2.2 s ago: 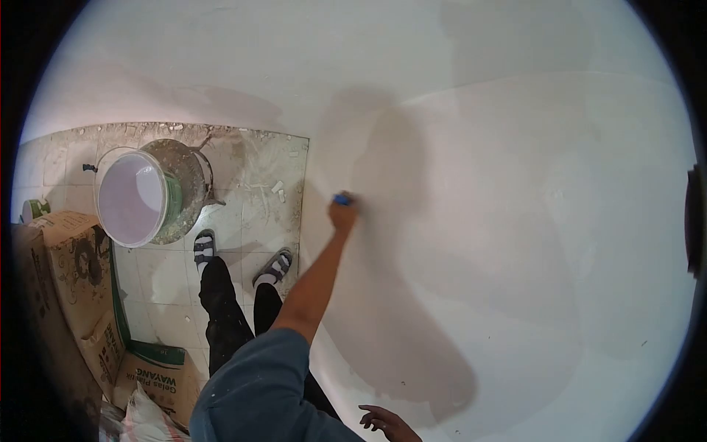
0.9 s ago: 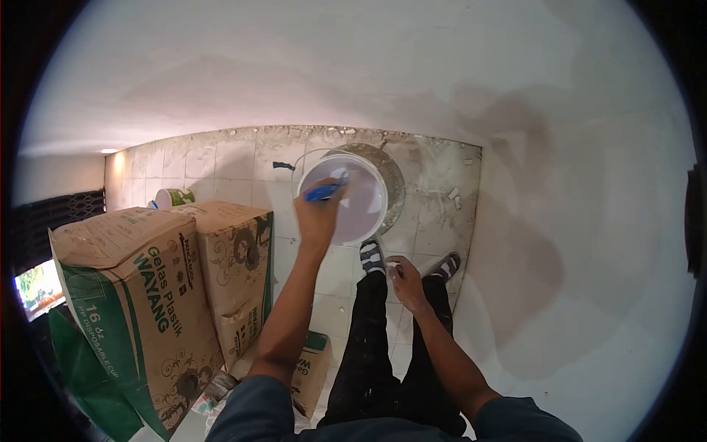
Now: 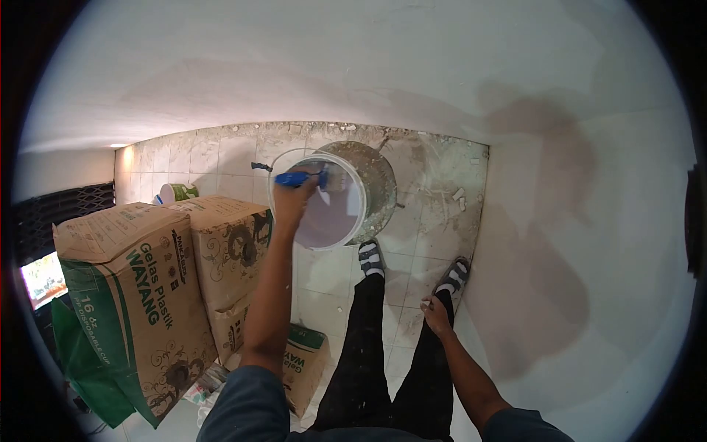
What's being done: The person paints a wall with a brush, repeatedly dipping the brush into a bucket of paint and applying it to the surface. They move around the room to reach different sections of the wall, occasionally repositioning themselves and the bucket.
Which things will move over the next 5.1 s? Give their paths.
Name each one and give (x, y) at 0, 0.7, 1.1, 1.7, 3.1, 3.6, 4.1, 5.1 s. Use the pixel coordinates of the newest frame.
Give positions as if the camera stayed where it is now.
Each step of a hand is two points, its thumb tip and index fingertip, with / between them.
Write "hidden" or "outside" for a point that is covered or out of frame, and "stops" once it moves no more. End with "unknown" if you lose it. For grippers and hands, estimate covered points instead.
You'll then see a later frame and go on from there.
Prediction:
paintbrush with blue handle: (309, 178) (265, 215) (435, 172) (519, 140) (538, 160) (530, 169) (519, 187) (586, 168)
left hand: (315, 181)/(311, 176) (253, 226)/(258, 223) (431, 176)/(431, 165) (533, 139)/(527, 136) (549, 157)/(544, 160) (541, 166)/(538, 170) (533, 182)/(529, 185) (593, 166)/(584, 167)
right hand: (422, 306)/(425, 300) (448, 339)/(455, 330) (455, 337)/(465, 326) (463, 335)/(473, 326) stops

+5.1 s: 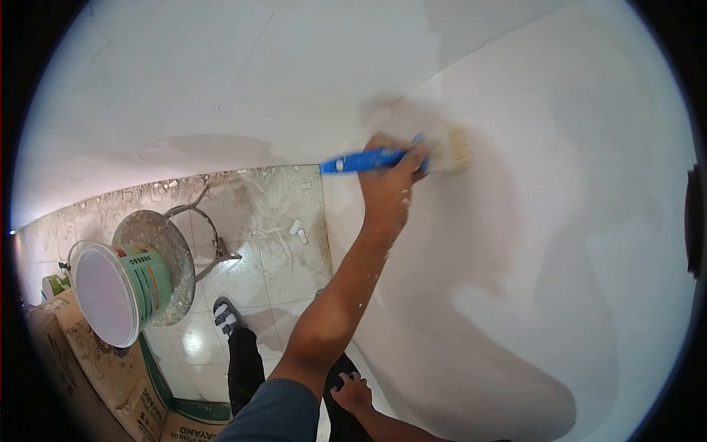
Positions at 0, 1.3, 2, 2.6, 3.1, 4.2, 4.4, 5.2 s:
paintbrush with blue handle: (400, 159) (342, 230) (340, 222) (341, 237) (337, 236) (340, 236) (421, 218) (376, 234)
left hand: (411, 152)/(396, 159) (355, 221)/(349, 226) (350, 215)/(347, 219) (360, 227)/(355, 231) (352, 228)/(346, 234) (362, 230)/(357, 234) (432, 207)/(419, 214) (391, 229)/(381, 235)
right hand: (336, 389)/(344, 375) (351, 357)/(327, 358) (337, 354)/(332, 367) (334, 354)/(332, 367) (329, 359)/(329, 370) (325, 373)/(331, 384) (324, 377)/(331, 386) (345, 347)/(332, 348)

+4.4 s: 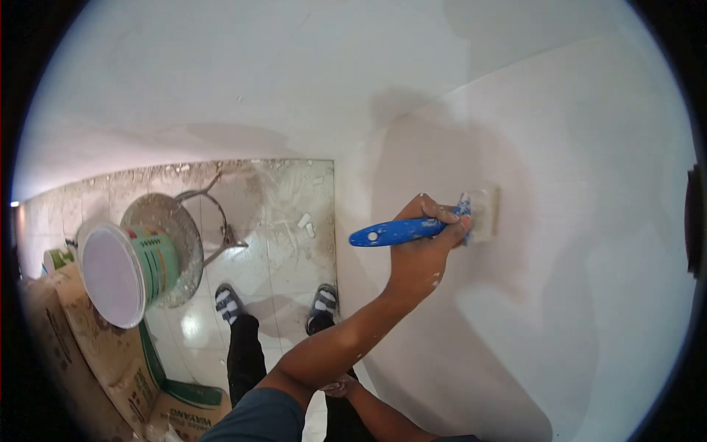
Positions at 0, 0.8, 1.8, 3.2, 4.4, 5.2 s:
paintbrush with blue handle: (433, 225) (388, 236) (385, 237) (353, 161) (444, 102) (343, 221)
left hand: (444, 217)/(432, 222) (402, 233)/(392, 237) (226, 365)/(223, 344) (194, 365)/(196, 351) (176, 362)/(177, 345) (161, 360)/(164, 347)
right hand: (321, 370)/(328, 380) (345, 342)/(333, 343) (393, 233)/(383, 232) (362, 153)/(356, 155) (433, 95)/(419, 90) (358, 213)/(349, 212)

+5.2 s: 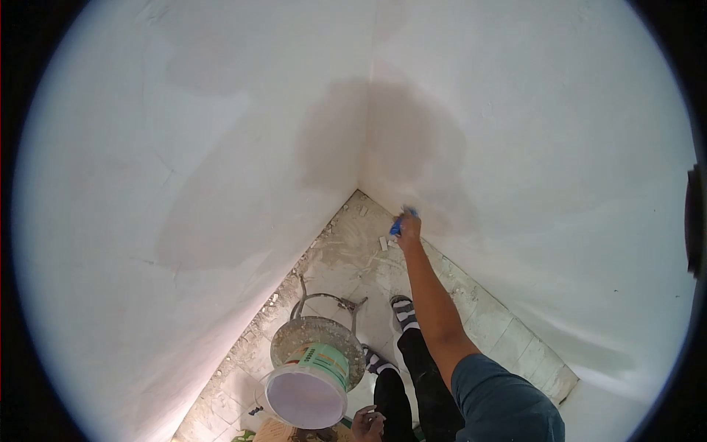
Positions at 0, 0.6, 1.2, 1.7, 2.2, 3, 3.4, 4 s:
paintbrush with blue handle: (403, 220) (431, 264) outside outside (304, 411) (263, 417) outside outside
green and white paint bucket: (309, 389) (309, 389) (309, 389) (309, 389) (311, 387) (281, 400) (278, 407) (310, 398)
left hand: (379, 413)/(374, 403) outside outside outside (295, 406)/(300, 400) (260, 413)/(267, 408) outside outside
right hand: (406, 205)/(400, 211) (424, 265)/(428, 261) outside (355, 431)/(351, 421) (334, 409)/(340, 372) (306, 422)/(314, 391) (332, 416)/(340, 385) (345, 399)/(335, 368)

